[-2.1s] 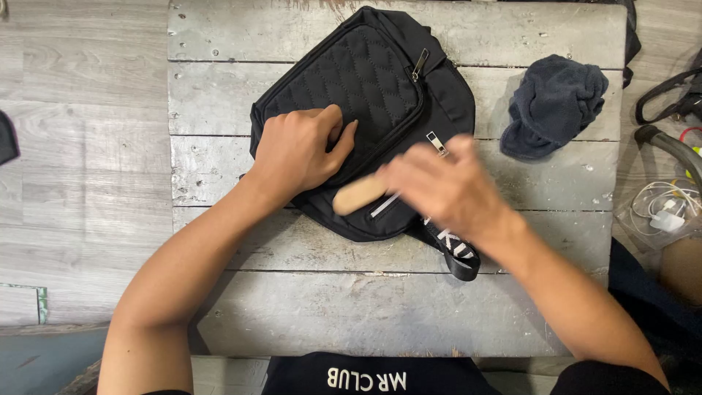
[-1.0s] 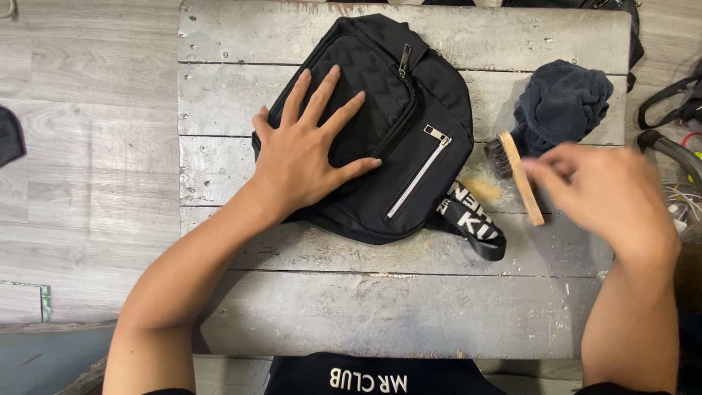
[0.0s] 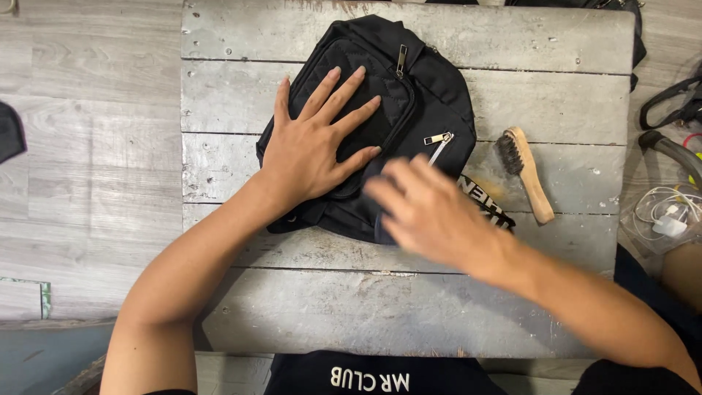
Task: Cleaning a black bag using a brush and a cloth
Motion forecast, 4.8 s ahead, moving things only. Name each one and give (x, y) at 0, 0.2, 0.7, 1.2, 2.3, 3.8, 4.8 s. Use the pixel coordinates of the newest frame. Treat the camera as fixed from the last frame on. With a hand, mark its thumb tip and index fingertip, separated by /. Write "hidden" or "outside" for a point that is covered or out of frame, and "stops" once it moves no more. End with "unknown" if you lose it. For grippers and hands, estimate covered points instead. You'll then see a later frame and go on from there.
black backpack: (371, 129) (370, 133) (371, 132) (373, 132) (376, 131) (375, 130) (337, 68)
dark blue-grey cloth: (397, 203) (428, 161) (452, 119) (459, 116) (405, 199) (572, 105) (562, 105)
left hand: (377, 149)/(378, 99) (378, 155)/(381, 104) (378, 153)/(382, 104) (380, 154)/(384, 105) (381, 149)/(386, 100) (388, 263)/(428, 190) (206, 61)/(205, 82)
right hand: (385, 211)/(368, 188) (429, 169)/(405, 155) (441, 128)/(434, 101) (450, 128)/(442, 102) (404, 210)/(383, 191) (556, 93)/(572, 77) (597, 87)/(592, 58)

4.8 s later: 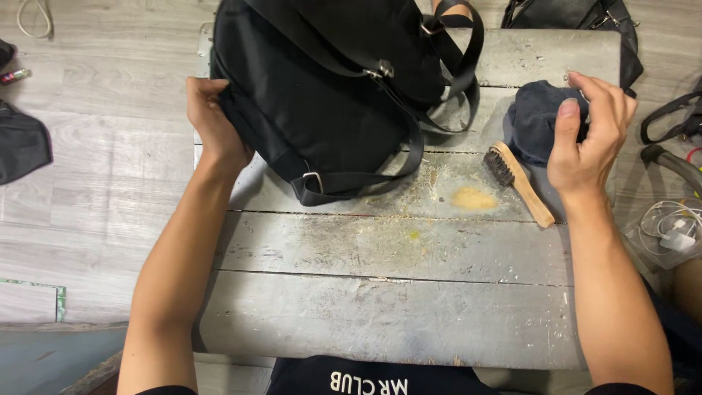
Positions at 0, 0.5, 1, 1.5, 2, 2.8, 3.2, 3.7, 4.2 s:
black backpack: (335, 88) (369, 111) (374, 124) (367, 147) (355, 159) (362, 154) (363, 151) (391, 142) (390, 138)
wooden cleaning brush: (521, 184) (521, 184) (519, 171) (483, 159) (451, 184) (466, 161) (468, 160) (499, 148) (412, 168)
left hand: (216, 82)/(215, 100) (274, 112)/(252, 122) (340, 107)/(339, 96) (292, 268)/(324, 226) (373, 254)/(368, 227) (394, 116)/(377, 111) (199, 39)/(214, 59) (367, 143)/(362, 102) (327, 228)/(351, 112)
right hand: (572, 103)/(570, 77) (483, 176)/(546, 154) (514, 174)/(532, 182) (454, 168)/(478, 170) (421, 191)/(467, 212) (445, 163)/(482, 187) (447, 162)/(479, 183) (475, 148)/(512, 175) (423, 181)/(416, 154)

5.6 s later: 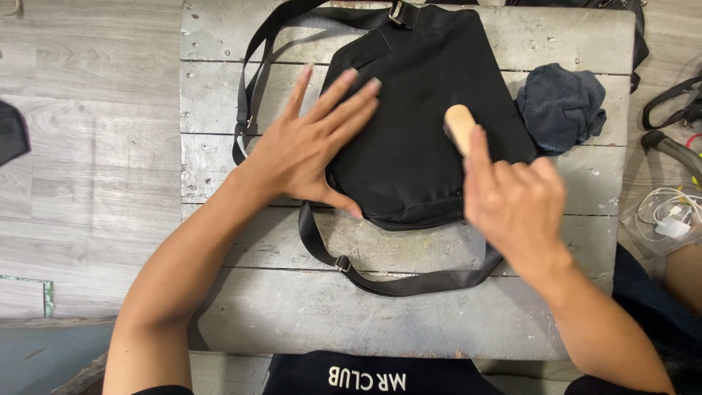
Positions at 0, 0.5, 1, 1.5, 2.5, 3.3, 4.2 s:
black backpack: (422, 118) (417, 108) (413, 101) (415, 102) (404, 101) (398, 102) (402, 116)
wooden cleaning brush: (469, 147) (423, 185) (405, 213) (421, 193) (511, 112) (498, 108) (494, 99)
left hand: (363, 225)/(379, 99) (370, 222)/(392, 113) (371, 217)/(384, 108) (371, 217)/(384, 107) (372, 218)/(381, 105) (331, 95)/(301, 79) (334, 99)/(300, 103)
right hand: (468, 156)/(476, 129) (418, 193)/(419, 159) (418, 219)/(398, 197) (421, 201)/(418, 169) (503, 124)/(515, 92) (491, 117)/(499, 89) (490, 110)/(495, 81)

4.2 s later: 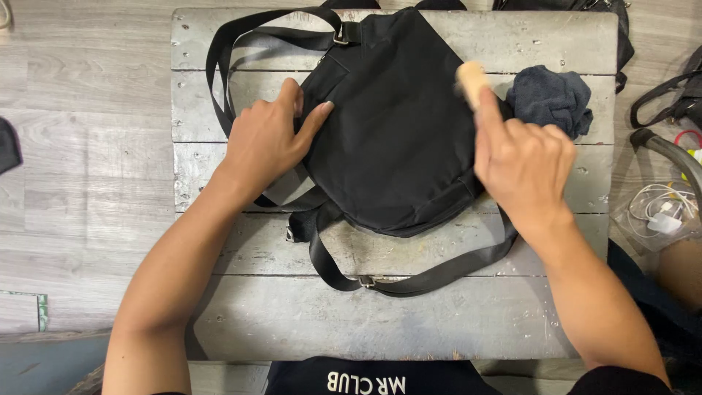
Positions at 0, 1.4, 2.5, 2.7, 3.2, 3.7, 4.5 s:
black backpack: (395, 123) (400, 131) (418, 157) (414, 160) (421, 161) stops
wooden cleaning brush: (484, 104) (462, 114) (377, 195) (452, 113) (377, 178) (368, 187) (367, 191)
left hand: (327, 107)/(294, 112) (326, 119)/(304, 121) (336, 142)/(315, 137) (337, 141)/(314, 139) (336, 142)/(317, 137) (337, 143)/(315, 144) (338, 142)/(317, 143)
right hand: (480, 115)/(484, 88) (459, 125)/(463, 97) (414, 195)/(360, 179) (454, 129)/(455, 86) (396, 184)/(370, 157) (394, 190)/(357, 173) (395, 190)/(351, 177)

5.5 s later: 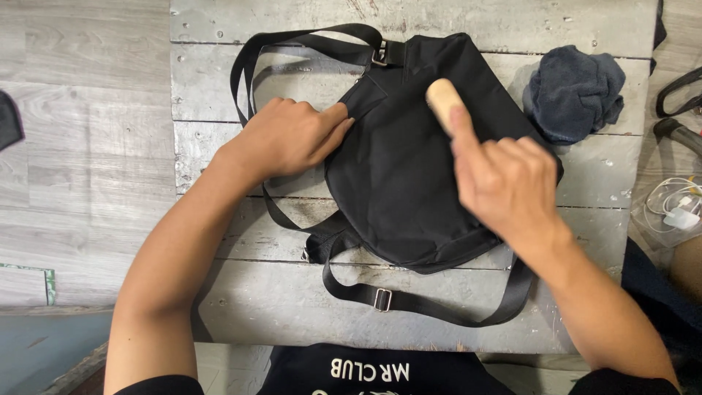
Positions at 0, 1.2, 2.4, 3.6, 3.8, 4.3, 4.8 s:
wooden cleaning brush: (457, 123) (447, 136) (396, 189) (368, 218) (461, 105) (439, 138) (387, 199)
right hand: (460, 141)/(455, 106) (453, 148)/(447, 107) (400, 200)/(391, 163) (405, 217)/(354, 207) (465, 120)/(462, 81) (446, 155)/(437, 114) (411, 205)/(373, 175)

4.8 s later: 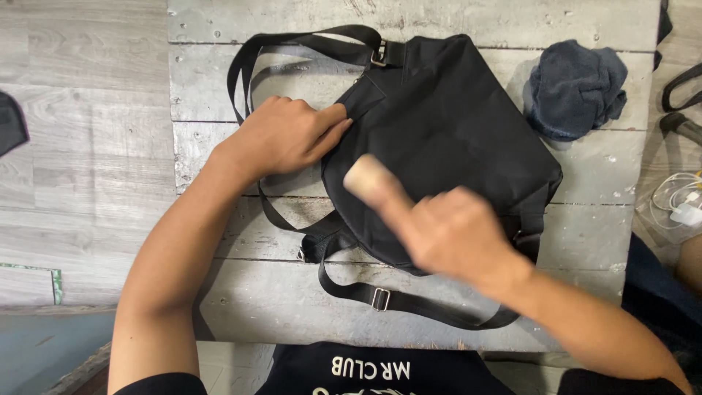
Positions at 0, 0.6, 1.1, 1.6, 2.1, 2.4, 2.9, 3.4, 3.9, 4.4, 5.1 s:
wooden cleaning brush: (387, 197) (400, 171) (440, 102) (447, 110) (367, 216) (462, 99) (414, 146) (357, 212) (403, 163) (466, 110) (371, 240)
left hand: (346, 127)/(325, 125) (344, 128)/(322, 126) (347, 127)/(322, 127) (345, 127)/(322, 128) (344, 126)/(321, 126) (344, 127)/(321, 127) (339, 124)/(324, 129) (342, 125)/(327, 131) (345, 130)/(323, 125) (343, 128)/(322, 125) (332, 123)/(312, 120)
right hand: (412, 203)/(373, 173) (422, 171)/(384, 141) (446, 110)/(440, 69) (452, 129)/(448, 80) (394, 222)/(350, 203) (461, 113)/(463, 74) (418, 162)/(403, 122) (373, 217)/(343, 205) (423, 165)/(387, 141) (472, 118)/(466, 75) (403, 238)/(354, 230)

